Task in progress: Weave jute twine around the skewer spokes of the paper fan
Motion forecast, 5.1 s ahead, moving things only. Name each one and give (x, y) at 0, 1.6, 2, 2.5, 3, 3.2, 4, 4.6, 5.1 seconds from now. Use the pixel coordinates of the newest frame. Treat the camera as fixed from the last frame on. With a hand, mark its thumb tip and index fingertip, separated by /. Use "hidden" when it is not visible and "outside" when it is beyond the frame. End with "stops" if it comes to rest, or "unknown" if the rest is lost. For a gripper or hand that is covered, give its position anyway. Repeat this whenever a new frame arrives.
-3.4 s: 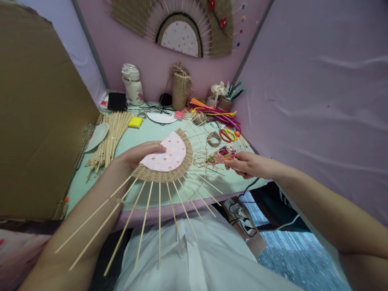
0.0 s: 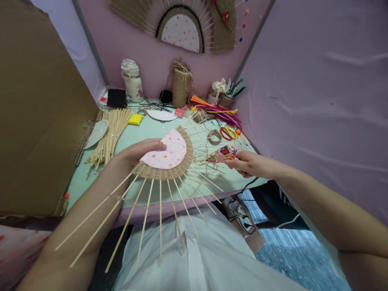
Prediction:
polka-dot paper fan with bare skewer spokes: (172, 162) (167, 156) hidden hidden hidden (171, 159) (176, 146) (167, 138) (161, 138)
floral patterned glue gun: (224, 154) hidden (247, 158) (247, 158) (247, 158) (247, 158) (247, 158) (238, 153) (240, 151)
loose strand of jute twine: (201, 159) (201, 159) (203, 157) (202, 158) (203, 158) (203, 157) (208, 153) (196, 153) (196, 153)
right hand: (223, 162)/(239, 172) (223, 156)/(218, 147) (216, 150)/(213, 150) (211, 151)/(208, 152) (214, 146)/(211, 148) (214, 143)/(211, 146) (212, 139)/(208, 139) (233, 155)/(241, 148) (237, 154)/(238, 154)

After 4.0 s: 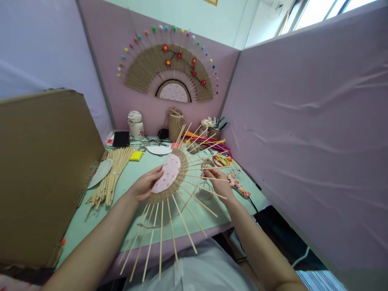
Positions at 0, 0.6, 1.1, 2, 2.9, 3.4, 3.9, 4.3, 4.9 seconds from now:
polka-dot paper fan with bare skewer spokes: (173, 179) (165, 173) (159, 173) (162, 176) (171, 176) (163, 178) (158, 172) stops
floral patterned glue gun: (237, 185) (232, 180) (233, 178) (211, 145) (204, 151) (196, 145) (189, 140) stops
loose strand of jute twine: (203, 183) (192, 184) stops
left hand: (166, 172)/(171, 165) (160, 167)/(165, 160) (160, 169)/(167, 162) (167, 171)/(174, 166) (166, 170)/(172, 168) (167, 170)/(175, 168) (166, 168)/(176, 169) (164, 166)/(176, 169) (163, 169)/(177, 168)
right hand: (204, 170)/(201, 170) (228, 182)/(235, 175) (231, 182)/(232, 181) (198, 152)/(195, 153) (195, 157)/(195, 158) (188, 150)/(189, 155) (182, 145)/(182, 151) (180, 144)/(178, 145) (180, 144)/(179, 147)

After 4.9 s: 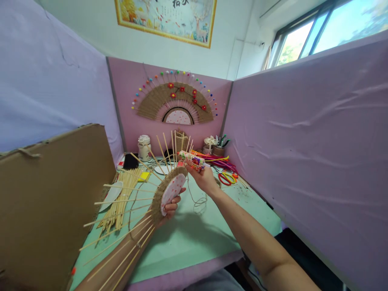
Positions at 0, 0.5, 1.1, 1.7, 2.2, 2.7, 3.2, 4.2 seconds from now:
polka-dot paper fan with bare skewer spokes: (166, 191) (166, 190) (166, 190) (166, 190) (166, 191) (171, 196) (184, 203) (190, 209)
floral patterned glue gun: (193, 161) (192, 162) (194, 162) (194, 162) (197, 160) (238, 180) (247, 197) (247, 197)
loose strand of jute twine: (199, 204) (199, 204) (199, 204) (199, 204) (199, 204) (199, 204) (199, 204) (219, 201)
left hand: (171, 189)/(184, 188) (171, 189)/(183, 189) (171, 191)/(183, 187) (171, 191)/(183, 188) (171, 188)/(184, 190) (176, 192)/(184, 190) (183, 194)/(186, 193) (185, 195)/(187, 193)
right hand: (187, 165)/(186, 168) (186, 166)/(185, 165) (187, 166)/(185, 163) (187, 166)/(185, 164) (188, 164)/(187, 163) (236, 185)/(239, 184) (217, 187)/(213, 176) (215, 183)/(217, 186)

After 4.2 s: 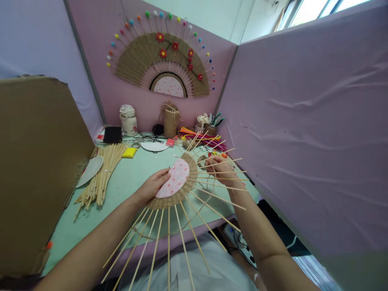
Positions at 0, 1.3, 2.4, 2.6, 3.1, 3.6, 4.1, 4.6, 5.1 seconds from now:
loose strand of jute twine: (207, 178) (215, 172) (215, 181) (215, 181) (214, 181) stops
right hand: (206, 161)/(207, 164) (228, 163)/(230, 150) (220, 160)/(223, 158) (219, 163)/(222, 161) (217, 168)/(219, 166) (216, 181)/(215, 179) (214, 181)/(215, 180) (214, 179)/(214, 180) (211, 175)/(212, 174)

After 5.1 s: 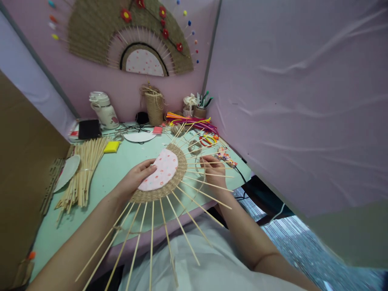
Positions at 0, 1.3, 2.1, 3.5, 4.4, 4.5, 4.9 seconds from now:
left hand: (160, 166)/(160, 162) (160, 167)/(159, 162) (164, 170)/(164, 165) (165, 174)/(166, 168) (164, 173)/(165, 167) (164, 173)/(165, 168) (163, 173)/(162, 165)
right hand: (200, 160)/(201, 159) (201, 160)/(201, 159) (203, 164)/(209, 166) (203, 166)/(208, 168) (202, 163)/(201, 158) stops

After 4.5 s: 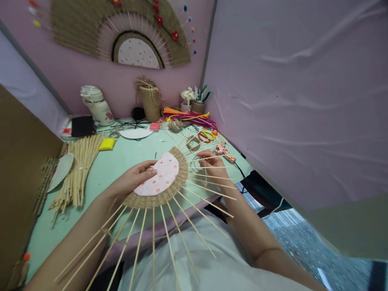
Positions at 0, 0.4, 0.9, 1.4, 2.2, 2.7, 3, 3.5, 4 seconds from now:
polka-dot paper fan with bare skewer spokes: (163, 185) (161, 184) (155, 181) (148, 181) (146, 178) (142, 180) stops
floral patterned glue gun: (224, 151) (224, 151) (224, 151) (224, 151) (224, 151) (223, 149) (222, 149) (231, 137) (203, 146)
left hand: (161, 171)/(162, 165) (160, 170)/(159, 162) (151, 167)/(153, 159) (143, 167)/(145, 156) (139, 164)/(143, 155) unknown
right hand: (199, 160)/(198, 156) (200, 156)/(200, 156) (197, 160)/(197, 158) (195, 163)/(194, 157) (193, 165)/(192, 166) (220, 151)/(221, 148) (219, 155)/(225, 148) (229, 146)/(226, 145) (204, 158)/(216, 161)

